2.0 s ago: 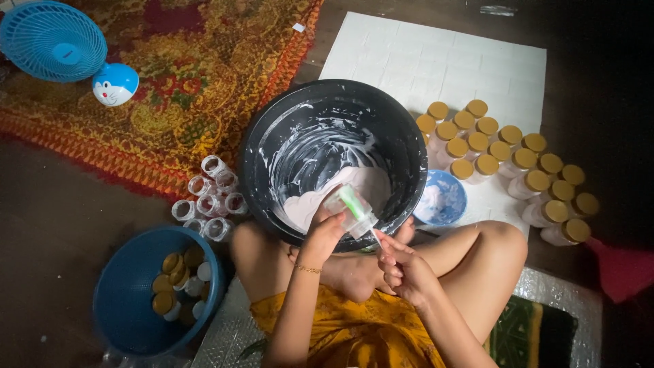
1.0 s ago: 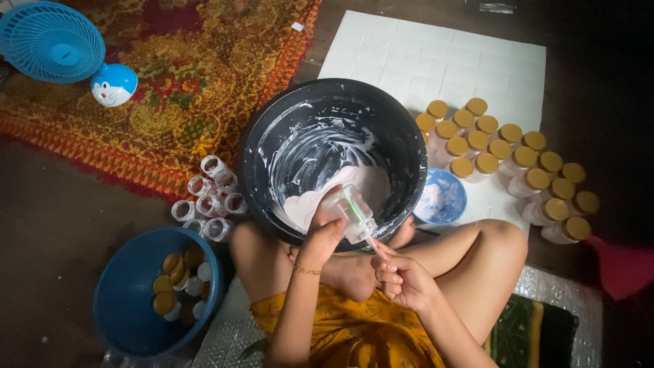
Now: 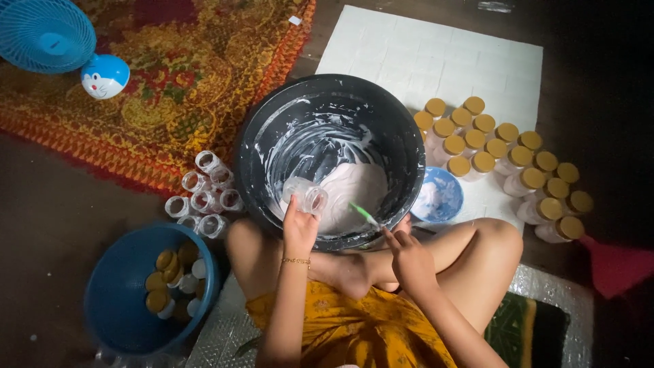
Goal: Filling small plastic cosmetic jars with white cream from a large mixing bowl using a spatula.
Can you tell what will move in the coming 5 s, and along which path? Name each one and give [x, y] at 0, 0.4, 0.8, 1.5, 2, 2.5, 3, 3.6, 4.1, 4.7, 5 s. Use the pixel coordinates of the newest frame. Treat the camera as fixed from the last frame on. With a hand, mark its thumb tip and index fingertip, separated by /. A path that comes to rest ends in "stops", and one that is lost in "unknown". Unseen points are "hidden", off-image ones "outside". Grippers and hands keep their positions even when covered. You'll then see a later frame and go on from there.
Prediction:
clear plastic jar: [305, 196] [307, 197] [333, 204] [349, 203] [356, 208] [358, 209] [356, 213] [350, 211] [358, 206] stops
green spatula with clear handle: [372, 220] [367, 221] [360, 216] [361, 216] [370, 218] [365, 223] [364, 221] [360, 226] [369, 216] [369, 214] [364, 219]
left hand: [292, 196]/[300, 192] [299, 195]/[304, 195] [326, 203]/[321, 195] [344, 206]/[333, 187] [347, 222]/[342, 185] [354, 220]/[347, 185] [348, 226]/[346, 185] [348, 215]/[346, 189] [344, 213]/[340, 188] [344, 213]/[344, 186] [350, 207]/[347, 190]
right hand: [399, 253]/[383, 229] [395, 254]/[381, 231] [384, 246]/[371, 224] [381, 244]/[372, 222] [393, 241]/[380, 230] [383, 244]/[373, 234] [386, 248]/[374, 235] [382, 246]/[368, 234] [390, 240]/[380, 227] [391, 239]/[379, 225] [385, 243]/[375, 230]

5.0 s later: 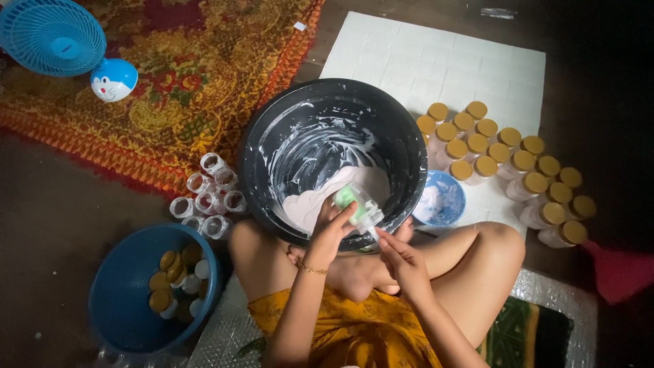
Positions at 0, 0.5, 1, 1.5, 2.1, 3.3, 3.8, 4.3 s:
clear plastic jar: [358, 208] [356, 210] [358, 213] [361, 213] [303, 197] [267, 262] [271, 266] [257, 268]
green spatula with clear handle: [365, 221] [367, 218] [366, 224] [369, 227] [373, 215] [354, 253] [352, 252] [387, 243]
left hand: [351, 209]/[348, 193] [349, 217]/[346, 189] [356, 217]/[352, 192] [356, 218]/[349, 194] [299, 201]/[297, 194] [248, 266]/[273, 230] [251, 269]/[273, 238] [258, 286]/[283, 252]
right hand: [387, 244]/[376, 232] [390, 246]/[379, 231] [388, 245]/[377, 234] [390, 246]/[379, 236] [394, 252]/[385, 228] [376, 260]/[366, 248] [374, 248]/[369, 242] [406, 250]/[410, 251]

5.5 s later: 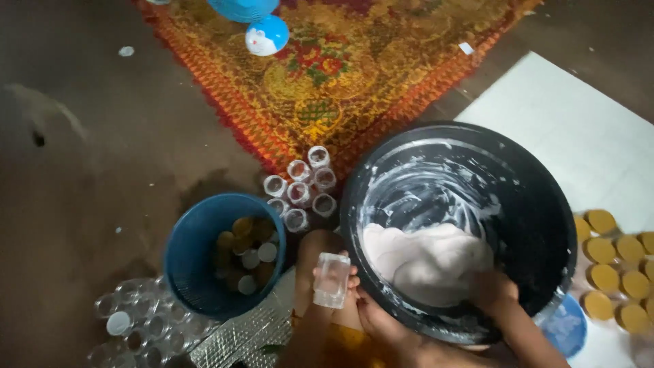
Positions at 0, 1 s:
right hand: [474, 281]/[478, 282] [471, 256]/[474, 259]

